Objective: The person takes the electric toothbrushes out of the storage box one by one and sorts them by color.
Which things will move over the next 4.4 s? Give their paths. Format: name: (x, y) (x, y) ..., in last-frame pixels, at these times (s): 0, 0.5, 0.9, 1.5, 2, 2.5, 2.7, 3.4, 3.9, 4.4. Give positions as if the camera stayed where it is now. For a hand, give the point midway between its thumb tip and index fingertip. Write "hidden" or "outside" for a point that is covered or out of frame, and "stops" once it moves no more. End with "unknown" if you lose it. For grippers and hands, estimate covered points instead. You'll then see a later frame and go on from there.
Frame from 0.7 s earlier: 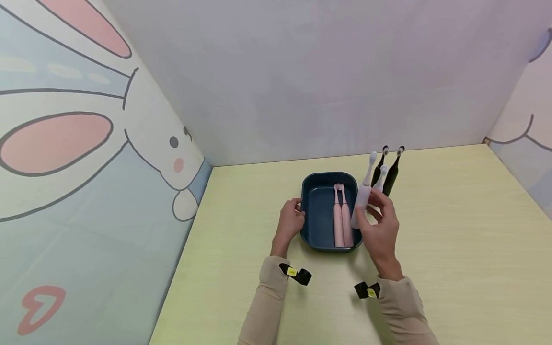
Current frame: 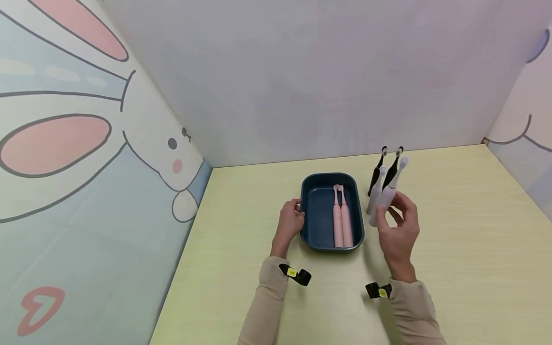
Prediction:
right hand: (391, 201) (399, 199) (400, 198) (398, 199) (397, 199) (396, 199) (395, 200) (395, 201) (395, 201) (406, 205)

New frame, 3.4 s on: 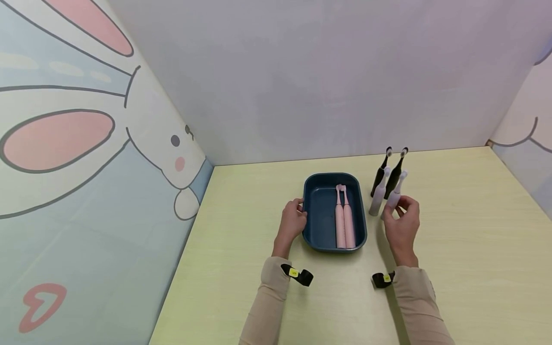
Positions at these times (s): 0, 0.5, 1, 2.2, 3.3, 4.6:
pink electric toothbrush: (340, 219) (340, 219) (340, 219) (340, 219) (333, 211) (316, 213)
right hand: (399, 202) (398, 201) (410, 206) (349, 209) (335, 207) (318, 214)

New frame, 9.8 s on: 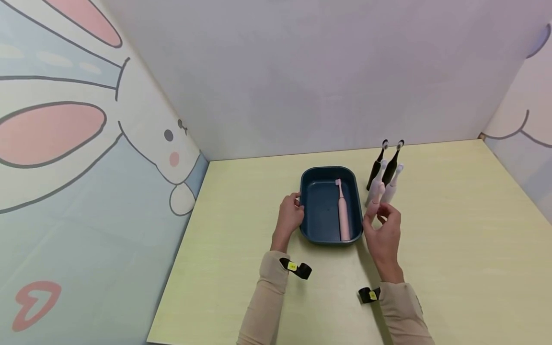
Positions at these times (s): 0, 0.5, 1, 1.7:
right hand: (379, 212) (381, 218) (357, 217) (340, 209)

